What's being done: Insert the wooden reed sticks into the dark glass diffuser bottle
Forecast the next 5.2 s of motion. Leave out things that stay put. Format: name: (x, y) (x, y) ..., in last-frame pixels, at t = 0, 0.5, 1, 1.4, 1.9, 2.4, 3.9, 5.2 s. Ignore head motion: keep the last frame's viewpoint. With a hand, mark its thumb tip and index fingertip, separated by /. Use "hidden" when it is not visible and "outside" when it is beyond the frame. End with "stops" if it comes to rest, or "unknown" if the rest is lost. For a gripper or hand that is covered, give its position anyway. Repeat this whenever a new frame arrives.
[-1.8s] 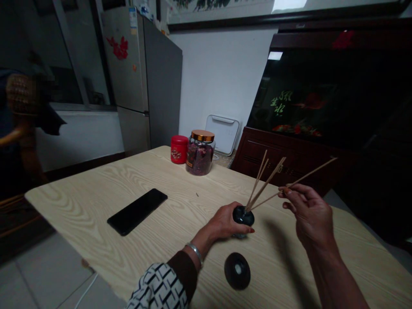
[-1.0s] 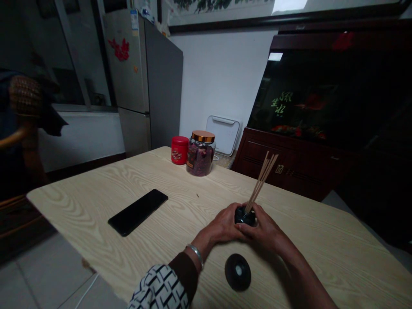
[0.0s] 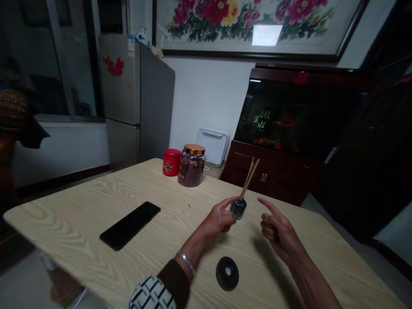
dark glass diffuser bottle: (238, 209) (238, 209) (238, 209) (237, 208) (232, 220) (234, 223) stops
round dark bottle cap: (227, 273) (227, 273) (227, 273) (227, 273) (227, 273) (227, 273) (239, 208) (240, 210)
bunch of wooden reed sticks: (248, 179) (248, 179) (248, 179) (249, 177) (250, 186) (270, 217) hidden (282, 252)
left hand: (237, 222)/(239, 199) (238, 190)/(235, 148) (234, 191)/(233, 163) (228, 219)/(226, 212) (239, 236)/(235, 210) stops
right hand: (263, 216)/(259, 201) (334, 191)/(325, 152) (311, 195)/(299, 165) (238, 203)/(244, 195) (237, 202)/(233, 204) (277, 226)/(278, 231) (239, 211)/(246, 205) (245, 217)/(254, 196)

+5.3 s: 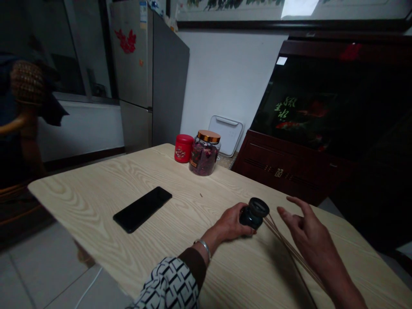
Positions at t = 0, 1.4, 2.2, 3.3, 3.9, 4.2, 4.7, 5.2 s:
dark glass diffuser bottle: (250, 221) (247, 220) (252, 225) (261, 229) (261, 229) (261, 229) (250, 224) (249, 224)
round dark bottle cap: (259, 207) (256, 206) (257, 210) (275, 215) (275, 215) (266, 212) (261, 211) (261, 211)
left hand: (256, 235)/(251, 207) (254, 234)/(252, 209) (251, 236)/(258, 214) (272, 158)/(260, 189) (254, 167)/(249, 195) (258, 212)/(248, 201) (257, 236)/(255, 218) (257, 237)/(254, 218)
right hand: (276, 210)/(284, 196) (255, 211)/(256, 199) (253, 223)/(255, 208) (375, 180)/(347, 217) (336, 187)/(319, 220) (268, 201)/(270, 204) (259, 225)/(251, 199) (259, 225)/(246, 195)

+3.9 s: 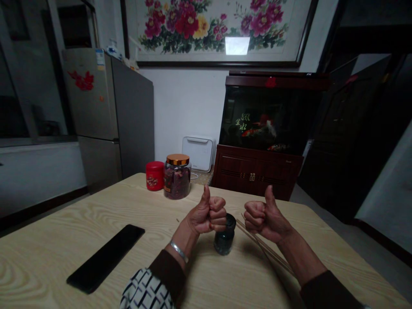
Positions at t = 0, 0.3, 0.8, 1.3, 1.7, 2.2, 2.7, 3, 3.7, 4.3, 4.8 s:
round dark bottle cap: (229, 221) (225, 221) (224, 221) (223, 221) (224, 221) (227, 221) (228, 206) (232, 260) (219, 274) stops
wooden reed stick: hidden hidden hidden hidden hidden hidden hidden hidden (259, 244) (259, 194) (248, 188)
left hand: (207, 185)/(210, 209) (222, 222)/(217, 214) (229, 246)/(227, 228) (229, 247)/(226, 229) (229, 247)/(226, 229) (229, 248)/(227, 229) (229, 249)/(227, 229) (227, 246)/(227, 227) (230, 246)/(227, 225) (230, 246)/(227, 225) (230, 243)/(227, 224)
right hand: (266, 186)/(262, 215) (228, 210)/(233, 211) (226, 234)/(218, 212) (224, 234)/(212, 209) (224, 238)/(212, 209) (233, 232)/(218, 218) (229, 215)/(228, 197) (232, 265)/(235, 247) (265, 250)/(270, 257) (251, 203)/(253, 206) (236, 202)/(238, 205)

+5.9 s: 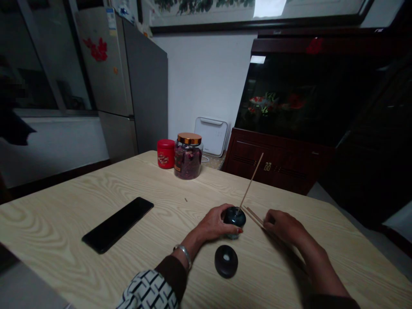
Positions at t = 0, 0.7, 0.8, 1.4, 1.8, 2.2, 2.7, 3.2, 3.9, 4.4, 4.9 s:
wooden reed stick: hidden hidden hidden (273, 239) (270, 225) (290, 181) (261, 185) (258, 186) stops
wooden reed stick: hidden hidden hidden hidden hidden hidden hidden hidden (269, 239) (294, 180) (281, 179)
right hand: (267, 223)/(268, 223) (268, 226)/(269, 229) (268, 225)/(268, 228) (268, 232)/(267, 233) (270, 221)/(273, 225) (290, 180)/(292, 182) (256, 190)/(258, 192) (267, 219)/(269, 223) (268, 236)/(267, 236) (289, 187)/(291, 187) (270, 189)/(272, 190)

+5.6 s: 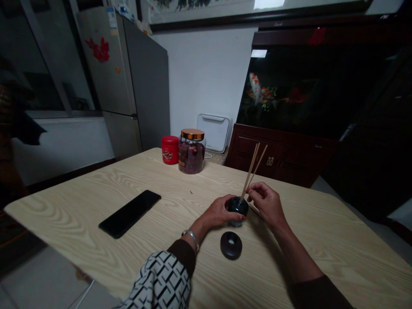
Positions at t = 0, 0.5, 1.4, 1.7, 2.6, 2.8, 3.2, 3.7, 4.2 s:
wooden reed stick: hidden (271, 225) (270, 224) (274, 217) (276, 175) (265, 177) (254, 179) (257, 177) (257, 177)
right hand: (248, 188)/(250, 190) (272, 221)/(272, 220) (271, 222)/(267, 220) (270, 209)/(270, 210) (272, 175)/(276, 176) (262, 180)/(263, 181) (247, 187)/(249, 189) (272, 222)/(270, 222) (272, 224)/(269, 222)

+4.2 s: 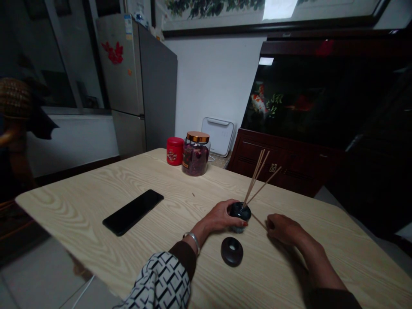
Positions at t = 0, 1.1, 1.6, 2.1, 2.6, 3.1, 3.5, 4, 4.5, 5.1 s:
wooden reed stick: (272, 233) (288, 183) (295, 178) (262, 184) (261, 185) (261, 185) (261, 185) (261, 185) hidden hidden
wooden reed stick: hidden (277, 243) (277, 243) (277, 243) (277, 243) (273, 235) (268, 208) (291, 180) (267, 177) (257, 181)
right hand: (274, 232)/(270, 230) (285, 182)/(288, 182) (287, 180)/(290, 180) (254, 193)/(255, 194) (273, 225)/(273, 227) (272, 232)/(272, 231) (268, 206)/(267, 203) (282, 184)/(283, 183) (260, 189)/(261, 189) (246, 205)/(247, 195)

